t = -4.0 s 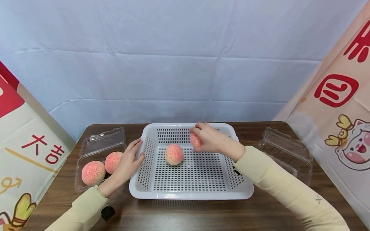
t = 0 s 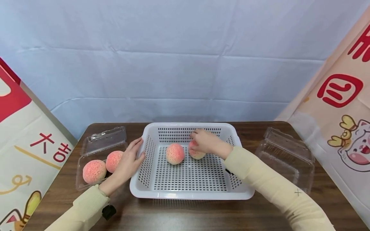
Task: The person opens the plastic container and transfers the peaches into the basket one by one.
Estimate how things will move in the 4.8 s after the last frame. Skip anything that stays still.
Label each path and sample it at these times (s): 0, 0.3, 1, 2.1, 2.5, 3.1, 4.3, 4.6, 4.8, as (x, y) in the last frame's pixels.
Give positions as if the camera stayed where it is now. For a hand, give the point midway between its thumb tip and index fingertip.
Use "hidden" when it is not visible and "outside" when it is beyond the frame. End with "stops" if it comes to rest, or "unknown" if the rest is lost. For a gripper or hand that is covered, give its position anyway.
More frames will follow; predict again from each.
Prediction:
right hand: (195, 142) (199, 141) (203, 139) (212, 138) (215, 138) (220, 137) (229, 139) (231, 139) (233, 140)

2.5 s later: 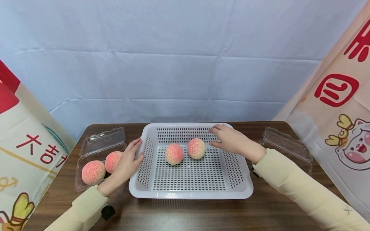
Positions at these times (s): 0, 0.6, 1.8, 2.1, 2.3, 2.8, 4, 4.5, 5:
right hand: (213, 138) (219, 137) (228, 138) (230, 139) (231, 140) (235, 141) (239, 143) stops

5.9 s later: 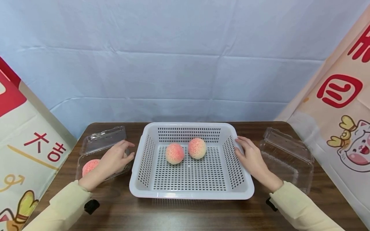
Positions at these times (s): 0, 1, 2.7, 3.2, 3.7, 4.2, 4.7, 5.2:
left hand: (138, 150) (133, 154) (127, 158) (127, 159) (128, 160) (128, 159) (128, 157) (128, 155)

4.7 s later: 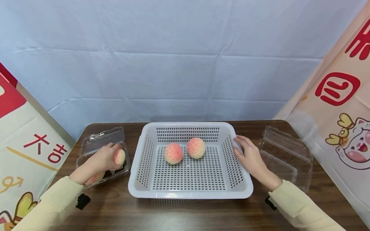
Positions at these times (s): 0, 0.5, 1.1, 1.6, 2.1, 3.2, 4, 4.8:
pink and yellow peach: (116, 157) (116, 156) (116, 154) (117, 153) (117, 152) (119, 149) (122, 146) (125, 143)
left hand: (127, 157) (127, 156) (127, 154) (128, 154) (128, 153) (130, 150) (133, 147) (135, 143)

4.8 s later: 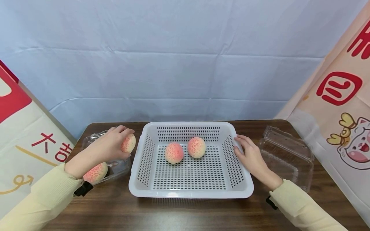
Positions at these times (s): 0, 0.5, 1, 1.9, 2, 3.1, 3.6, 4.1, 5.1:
pink and yellow peach: (125, 142) (128, 141) (132, 139) (138, 136) (139, 136) (149, 135) (155, 134) (159, 135) (169, 136)
left hand: (136, 143) (138, 140) (142, 139) (149, 137) (149, 137) (159, 135) (164, 135) (169, 135) (179, 137)

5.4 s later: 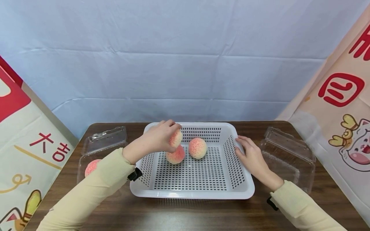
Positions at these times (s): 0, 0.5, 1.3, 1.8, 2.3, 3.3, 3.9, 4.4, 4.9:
pink and yellow peach: (173, 137) (177, 139) (185, 145) (191, 152) (192, 157) (194, 167) (190, 168) stops
left hand: (182, 138) (187, 140) (194, 146) (200, 153) (201, 160) (203, 171) (203, 168) (199, 162) (194, 159)

